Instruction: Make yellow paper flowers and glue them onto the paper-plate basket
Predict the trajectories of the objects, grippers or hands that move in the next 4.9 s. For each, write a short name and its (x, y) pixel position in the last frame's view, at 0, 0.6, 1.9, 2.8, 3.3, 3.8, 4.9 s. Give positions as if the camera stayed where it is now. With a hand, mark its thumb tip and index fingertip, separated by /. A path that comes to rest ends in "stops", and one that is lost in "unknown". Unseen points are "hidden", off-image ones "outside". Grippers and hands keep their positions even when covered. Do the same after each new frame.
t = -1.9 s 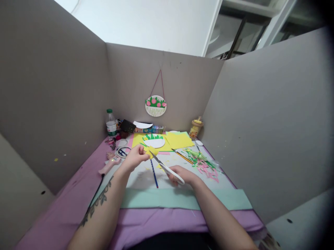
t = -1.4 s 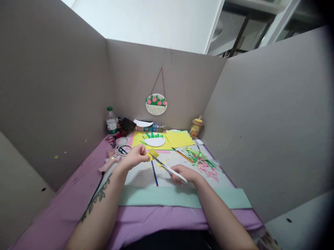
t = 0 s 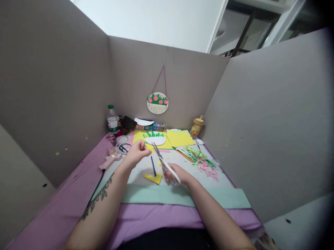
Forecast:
stack of small yellow flower cutouts: (149, 148) (149, 151) (151, 152) (151, 153) (152, 153) (153, 154) (150, 156)
left hand: (151, 152)/(142, 149) (152, 154)/(143, 150) (152, 155)/(143, 150) (152, 155)/(144, 150) (153, 155)/(145, 151) (152, 156)/(145, 152) (152, 160)/(145, 154)
right hand: (164, 176)/(165, 174) (166, 179)/(166, 178) (167, 175)/(166, 179) (166, 178)/(167, 178) (167, 176)/(166, 179) (168, 176)/(168, 180) (174, 181)/(172, 180)

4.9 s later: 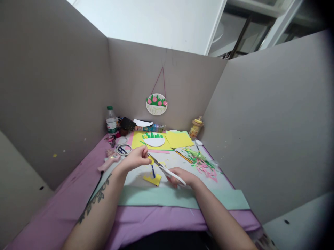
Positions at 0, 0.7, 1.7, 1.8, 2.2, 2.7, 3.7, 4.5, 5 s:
white-handled scissors: (166, 170) (168, 171) (177, 175) (178, 175) (180, 174) (176, 143) (170, 145) (157, 159) (159, 160)
stack of small yellow flower cutouts: (149, 158) (149, 159) hidden hidden hidden (151, 149) (157, 152) (146, 147) (147, 147)
left hand: (151, 162)/(144, 155) (150, 164)/(144, 156) (151, 175)/(153, 168) (151, 176)/(153, 168) (151, 178)/(153, 172) (153, 152)/(144, 149) (159, 153)/(158, 154) (148, 146)/(145, 150) (149, 147)/(146, 148)
right hand: (173, 183)/(172, 182) (174, 183)/(173, 183) (183, 186)/(185, 182) (184, 185)/(186, 182) (186, 185)/(188, 178) (169, 154)/(171, 152) (158, 154)/(163, 152) (157, 170)/(158, 171) (162, 172)/(162, 173)

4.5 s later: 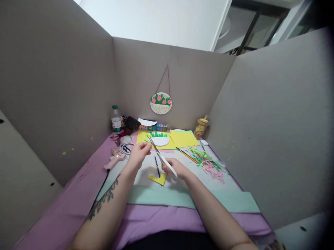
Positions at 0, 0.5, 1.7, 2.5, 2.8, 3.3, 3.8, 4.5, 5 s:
white-handled scissors: (163, 158) (164, 160) (164, 161) (164, 160) (164, 160) (165, 160) (165, 161) (177, 147) (175, 148)
stack of small yellow flower cutouts: (151, 146) (152, 147) (151, 147) (151, 147) (152, 147) (151, 148) (152, 149) (164, 154) (165, 156)
left hand: (153, 145)/(151, 149) (154, 146)/(151, 147) (153, 145)/(150, 146) (153, 144)/(150, 146) (153, 145)/(151, 146) (153, 146)/(150, 148) (153, 147)/(151, 148) (164, 151)/(164, 153) (157, 149)/(156, 154)
right hand: (162, 170)/(164, 170) (167, 171)/(167, 172) (166, 172)/(167, 173) (164, 172)/(168, 173) (165, 172)/(169, 173) (167, 173)/(171, 174) (169, 173)/(170, 173) (164, 156)/(167, 154) (168, 157)/(170, 155)

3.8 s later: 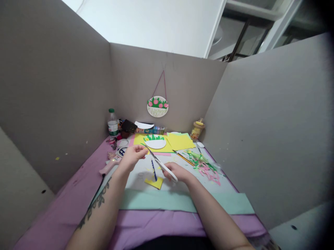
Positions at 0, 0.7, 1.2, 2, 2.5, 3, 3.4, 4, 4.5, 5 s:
white-handled scissors: (162, 165) (173, 150) (171, 151) (175, 149) (169, 153) (157, 163) (156, 164) (157, 164) (164, 159) (169, 161)
stack of small yellow flower cutouts: (148, 152) (160, 157) (161, 159) (161, 158) (160, 158) (148, 150) (147, 150) (146, 150) (148, 150) (159, 160)
left hand: (150, 150)/(147, 152) (160, 155)/(160, 156) (153, 153)/(153, 157) (160, 160)/(158, 164) (161, 159)/(159, 162) (149, 149)/(147, 152) (149, 148)/(146, 152) (148, 148)/(146, 152) (149, 149)/(147, 152) (162, 159)/(158, 163)
right hand: (166, 177)/(166, 177) (160, 159)/(163, 157) (164, 160)/(166, 158) (164, 159)/(166, 157) (161, 162)/(165, 161) (156, 174)/(156, 175) (155, 176)/(154, 176) (157, 176)/(156, 176) (162, 165)/(165, 168) (174, 165)/(176, 164)

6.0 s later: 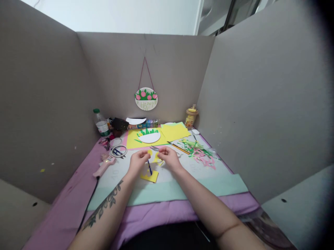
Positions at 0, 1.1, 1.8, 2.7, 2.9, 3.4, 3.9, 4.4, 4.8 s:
white-handled scissors: (158, 149) (164, 155) (155, 157) (152, 158) (151, 158) (153, 158) (156, 159) (162, 155) (164, 155)
stack of small yellow flower cutouts: (149, 153) (148, 153) (139, 149) (140, 150) (140, 149) (140, 149) (140, 149) (139, 148) (144, 149)
left hand: (151, 155)/(151, 153) (149, 153)/(151, 151) (139, 148)/(137, 144) (140, 149)/(139, 146) (140, 148)/(139, 147) (140, 148)/(138, 146) (139, 148)/(135, 144) (139, 149)/(135, 145) (145, 151)/(144, 148)
right hand: (158, 155)/(159, 152) (170, 161)/(171, 156) (158, 167)/(156, 163) (155, 170)/(153, 166) (154, 170)/(153, 167) (154, 170)/(155, 166) (159, 169)/(158, 166) (164, 162)/(167, 159) (172, 160)/(172, 154)

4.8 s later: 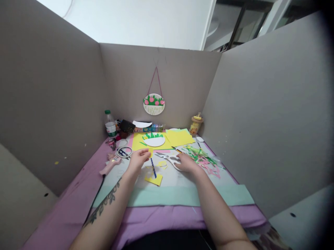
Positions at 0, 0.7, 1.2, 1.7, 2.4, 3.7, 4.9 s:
stack of small yellow flower cutouts: (150, 151) (145, 150) (135, 149) (139, 152) (139, 151) (145, 148) (146, 148)
small yellow flower cutout: hidden (155, 152) (141, 160) (139, 164) (139, 164) (139, 164) hidden
small yellow flower cutout: hidden hidden hidden (143, 150) (145, 160) stops
left hand: (152, 153)/(150, 150) (146, 150)/(143, 148) (137, 147)/(135, 147) (141, 150)/(138, 150) (141, 153)/(139, 149) (145, 150)/(144, 150) (146, 149)/(139, 149)
right hand: (177, 164)/(177, 159) (156, 150)/(157, 152) (143, 157)/(142, 159) (143, 151)/(142, 151) (147, 159)/(145, 158) (147, 148)/(148, 148) (148, 148)/(150, 147)

